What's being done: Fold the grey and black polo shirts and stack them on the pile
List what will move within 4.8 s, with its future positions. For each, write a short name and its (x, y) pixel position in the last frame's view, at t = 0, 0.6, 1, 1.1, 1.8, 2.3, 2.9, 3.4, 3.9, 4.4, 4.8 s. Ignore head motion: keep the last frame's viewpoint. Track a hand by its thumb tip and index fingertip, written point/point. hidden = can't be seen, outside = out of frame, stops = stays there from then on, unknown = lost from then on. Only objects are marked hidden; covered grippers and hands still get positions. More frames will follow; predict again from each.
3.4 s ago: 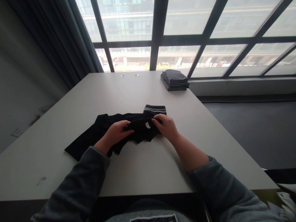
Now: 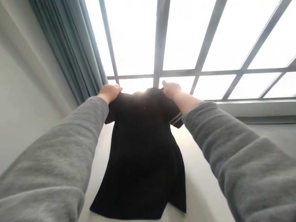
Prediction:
black polo shirt with striped sleeve: (142, 151) (145, 153) (145, 153) (145, 153) (145, 150) (143, 149) (143, 144) (143, 139) (145, 132) (143, 146) (143, 146)
left hand: (119, 88)/(120, 89) (123, 112)/(121, 111) (119, 112)/(117, 112) (122, 110)/(118, 112) (137, 108)/(133, 107) (117, 112)/(117, 111) (113, 117)/(113, 113) (73, 189)/(75, 192) (57, 173)/(53, 184) outside (44, 203)/(48, 213)
right hand: (163, 86)/(163, 82) (165, 110)/(165, 109) (166, 111)/(167, 109) (165, 110)/(168, 109) (148, 109)/(151, 107) (167, 112)/(168, 109) (172, 113)/(171, 109) (206, 176)/(200, 178) (278, 182)/(261, 184) outside outside

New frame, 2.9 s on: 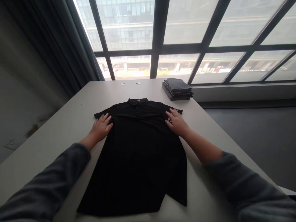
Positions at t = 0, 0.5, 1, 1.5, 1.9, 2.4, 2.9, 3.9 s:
black polo shirt with striped sleeve: (140, 148) (140, 146) (141, 148) (140, 156) (140, 156) (137, 156) (135, 154) (134, 155)
left hand: (111, 125)/(111, 118) (96, 198)/(97, 196) (85, 200)/(84, 201) outside (84, 215)/(87, 214) (109, 119)/(109, 118) (106, 122)/(103, 118) (101, 119)/(98, 118)
right hand: (166, 122)/(166, 115) (179, 187)/(176, 187) (213, 204)/(204, 205) outside (194, 217)/(189, 218) (130, 127)/(131, 120) (142, 118)/(145, 112) (141, 118)/(145, 112)

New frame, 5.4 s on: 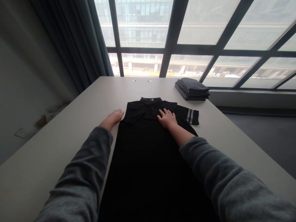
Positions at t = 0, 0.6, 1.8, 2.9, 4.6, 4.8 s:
black polo shirt with striped sleeve: (149, 153) (150, 151) (153, 146) (153, 150) stops
left hand: (123, 113)/(123, 109) (136, 118)/(133, 113) (143, 103)/(139, 100) (129, 138)/(128, 127) stops

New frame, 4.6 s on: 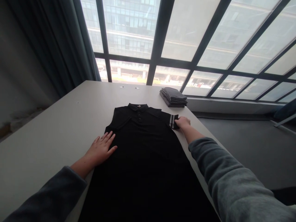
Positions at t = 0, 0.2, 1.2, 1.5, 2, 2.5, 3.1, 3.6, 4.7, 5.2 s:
black polo shirt with striped sleeve: (141, 154) (140, 155) (139, 154) (139, 153) (140, 154) (140, 153) (145, 161) (147, 167) (140, 175) (139, 164)
left hand: (115, 146)/(114, 135) (115, 146)/(114, 135) (115, 146)/(115, 135) (115, 146)/(115, 135) (115, 146)/(115, 135) (115, 146)/(115, 135) (117, 157)/(120, 145) (103, 208)/(105, 184) outside/(78, 218) outside
right hand: (175, 119)/(178, 120) (177, 117)/(178, 118) (150, 121)/(151, 117) (154, 116)/(159, 112) (154, 114)/(158, 110) (152, 120)/(155, 113) (171, 183)/(163, 164) (181, 206)/(169, 183) (121, 156)/(125, 159) (106, 124)/(109, 117)

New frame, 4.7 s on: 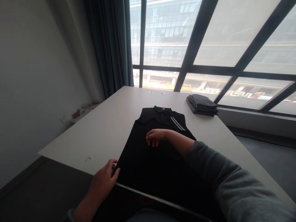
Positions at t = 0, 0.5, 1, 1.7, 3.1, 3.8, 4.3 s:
black polo shirt with striped sleeve: (157, 151) (157, 148) (159, 147) (169, 151) (163, 144) (175, 149) (180, 149)
left hand: (116, 168)/(117, 164) (113, 171)/(115, 171) (121, 167)/(124, 164) (156, 181)/(160, 173) (145, 179)/(155, 164) (159, 178)/(168, 175) (214, 196)/(222, 198)
right hand: (145, 139)/(147, 142) (136, 117)/(139, 113) unknown

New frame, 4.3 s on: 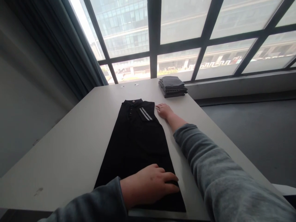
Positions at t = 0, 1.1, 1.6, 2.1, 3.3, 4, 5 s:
black polo shirt with striped sleeve: (138, 147) (128, 143) (125, 144) (127, 143) (121, 150) (121, 150) (136, 136)
left hand: (169, 192)/(177, 190) (138, 187)/(140, 189) (115, 192)/(118, 193) (115, 207)/(120, 186) (89, 206)/(96, 200) (114, 154)/(118, 154) (138, 102)/(138, 103)
right hand: (156, 109)/(155, 106) (142, 102)/(140, 100) (137, 106)/(137, 104) (136, 107)/(140, 102) (141, 215)/(128, 197) (142, 137)/(138, 134) (144, 98)/(143, 99)

